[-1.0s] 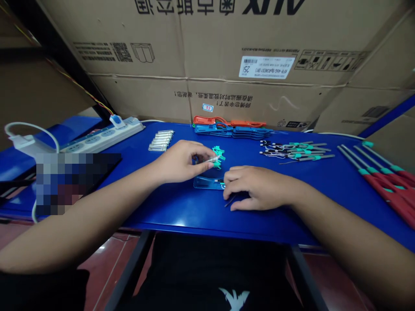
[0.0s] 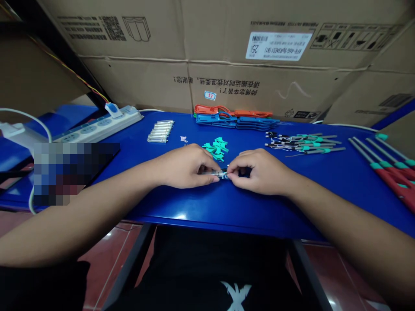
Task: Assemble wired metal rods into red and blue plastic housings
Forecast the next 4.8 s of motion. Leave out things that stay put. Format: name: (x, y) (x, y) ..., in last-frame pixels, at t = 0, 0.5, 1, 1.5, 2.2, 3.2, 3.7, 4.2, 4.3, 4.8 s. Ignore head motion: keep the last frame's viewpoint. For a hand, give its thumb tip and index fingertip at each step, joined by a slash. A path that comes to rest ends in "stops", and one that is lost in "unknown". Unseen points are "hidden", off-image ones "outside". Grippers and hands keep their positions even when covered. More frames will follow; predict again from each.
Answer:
blue lighter housing with metal rod: (222, 178) (222, 178) (222, 178) (222, 178) (227, 177) (222, 176) (219, 176) (231, 175) stops
left hand: (218, 181)/(225, 180) (220, 179)/(223, 180) (225, 177)/(220, 179) (226, 180)/(221, 183) (222, 179)/(223, 178) (214, 174)/(211, 169) (215, 174)/(216, 170) (221, 177)/(219, 173) stops
right hand: (232, 176)/(229, 179) (232, 173)/(230, 178) (233, 172)/(230, 178) (231, 173)/(228, 178) (230, 171)/(226, 173) (223, 171)/(221, 173) (228, 179)/(222, 177) (251, 174)/(251, 173) (248, 178)/(247, 175) (244, 177)/(246, 179)

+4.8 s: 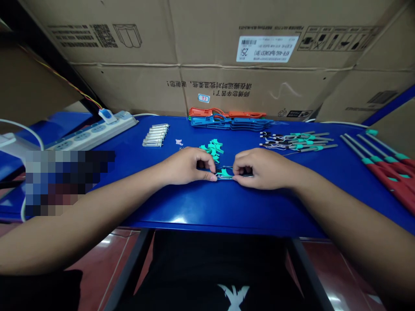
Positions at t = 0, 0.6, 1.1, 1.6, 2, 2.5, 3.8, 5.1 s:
blue lighter housing with metal rod: (226, 176) (225, 176) (228, 175) (229, 173) (232, 174) (236, 174) (234, 176) (228, 175)
left hand: (218, 181)/(215, 175) (218, 175)/(212, 173) (216, 176)/(213, 172) (217, 174)/(216, 170) (225, 181)/(231, 170) (225, 177)/(237, 177) (224, 177)/(237, 173) (220, 175)/(226, 172)
right hand: (239, 177)/(241, 180) (239, 176)/(240, 177) (258, 143)/(257, 145) (267, 158)/(265, 157) (254, 178)/(248, 175) (252, 174)/(247, 178) (248, 180)/(250, 179) (240, 190)/(231, 182)

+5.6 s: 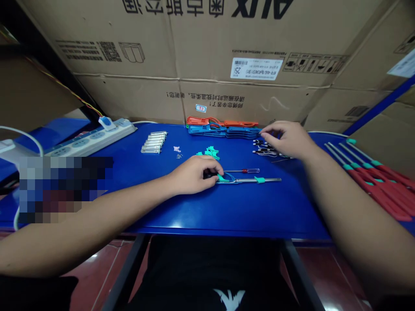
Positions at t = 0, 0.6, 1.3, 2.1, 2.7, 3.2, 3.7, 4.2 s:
blue lighter housing with metal rod: (227, 180) (224, 180) (224, 180) (219, 181) (218, 181) (218, 185) (220, 185) (219, 178)
blue plastic housing cover: hidden (235, 131) (215, 171) (215, 177) (216, 178) (214, 183) (215, 184) (214, 178)
left hand: (217, 179)/(223, 178) (211, 165)/(214, 165) (212, 178)/(213, 164) (205, 188)/(210, 176) (209, 180)/(213, 177) (202, 185)/(205, 182) (218, 193)/(215, 179) (217, 175)/(206, 181)
right hand: (262, 135)/(260, 137) (248, 133)/(249, 131) (221, 162)/(215, 165) (222, 186)/(214, 173) (222, 185)/(214, 175) (235, 183)/(235, 176) (256, 191)/(258, 185) (228, 180)/(232, 179)

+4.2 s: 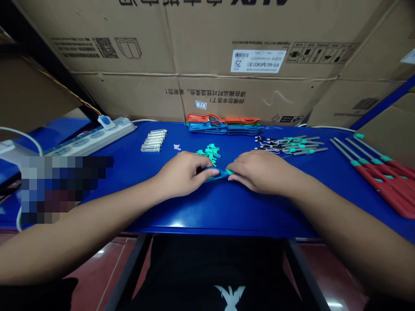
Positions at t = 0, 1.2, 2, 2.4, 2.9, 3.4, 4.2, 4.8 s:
blue lighter housing with metal rod: (219, 175) (201, 160) (200, 151) (219, 137) (263, 106) (247, 122) (212, 182) (207, 184)
blue plastic housing cover: (215, 175) (192, 170) (205, 160) (223, 143) (266, 114) (254, 128) (221, 182) (215, 186)
left hand: (218, 173)/(207, 178) (211, 146)/(204, 157) (197, 130)/(201, 138) (156, 100)/(170, 117) (172, 154)/(173, 155) stops
right hand: (229, 178)/(233, 177) (229, 150)/(224, 146) (206, 179)/(208, 174) (221, 152)/(215, 153) (256, 119)/(250, 117) (248, 136)/(240, 125) (227, 194)/(214, 180) (218, 196)/(207, 184)

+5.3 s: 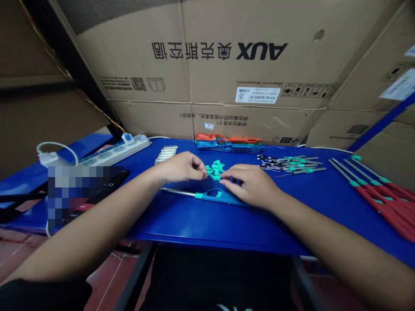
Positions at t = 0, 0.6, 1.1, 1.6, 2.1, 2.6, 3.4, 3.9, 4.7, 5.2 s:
blue plastic housing cover: (222, 198) (222, 198) (231, 200) (224, 197) stops
small red-handled screwdriver: (233, 184) (233, 184) (233, 184) (233, 184) (233, 184) (233, 184) (233, 184) (254, 186) (239, 173) (239, 174)
left hand: (206, 177)/(203, 178) (219, 182)/(217, 184) (228, 207)/(233, 196) (218, 203)/(224, 193) (217, 203)/(223, 193) (213, 201)/(220, 192) (230, 205)/(232, 195) stops
right hand: (223, 181)/(221, 180) (221, 182)/(218, 184) (247, 195)/(242, 197) (242, 195)/(241, 198) (241, 194)/(242, 196) (242, 196)/(237, 198) (241, 201)/(242, 204) (269, 186)/(266, 184) (247, 169)/(237, 158) (246, 169)/(235, 159)

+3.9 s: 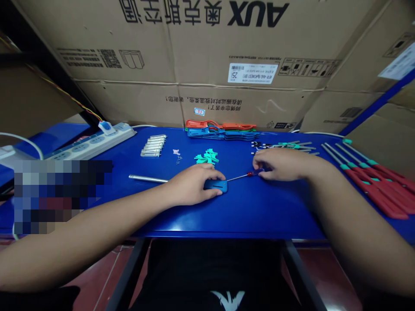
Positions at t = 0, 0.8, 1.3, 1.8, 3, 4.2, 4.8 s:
small red-handled screwdriver: (248, 175) (233, 161) (232, 163) (227, 171) (233, 154) (229, 167) (228, 167)
left hand: (222, 193)/(226, 181) (222, 193)/(227, 182) (222, 193)/(226, 181) (222, 193)/(224, 182) (232, 180)/(228, 183) (233, 176)/(233, 183) (232, 173)/(234, 178)
right hand: (263, 173)/(260, 172) (241, 157)/(230, 145) (240, 157)/(228, 146) (236, 171)/(219, 172) (213, 156)/(243, 159) (229, 161)/(238, 157) (236, 159)/(237, 160)

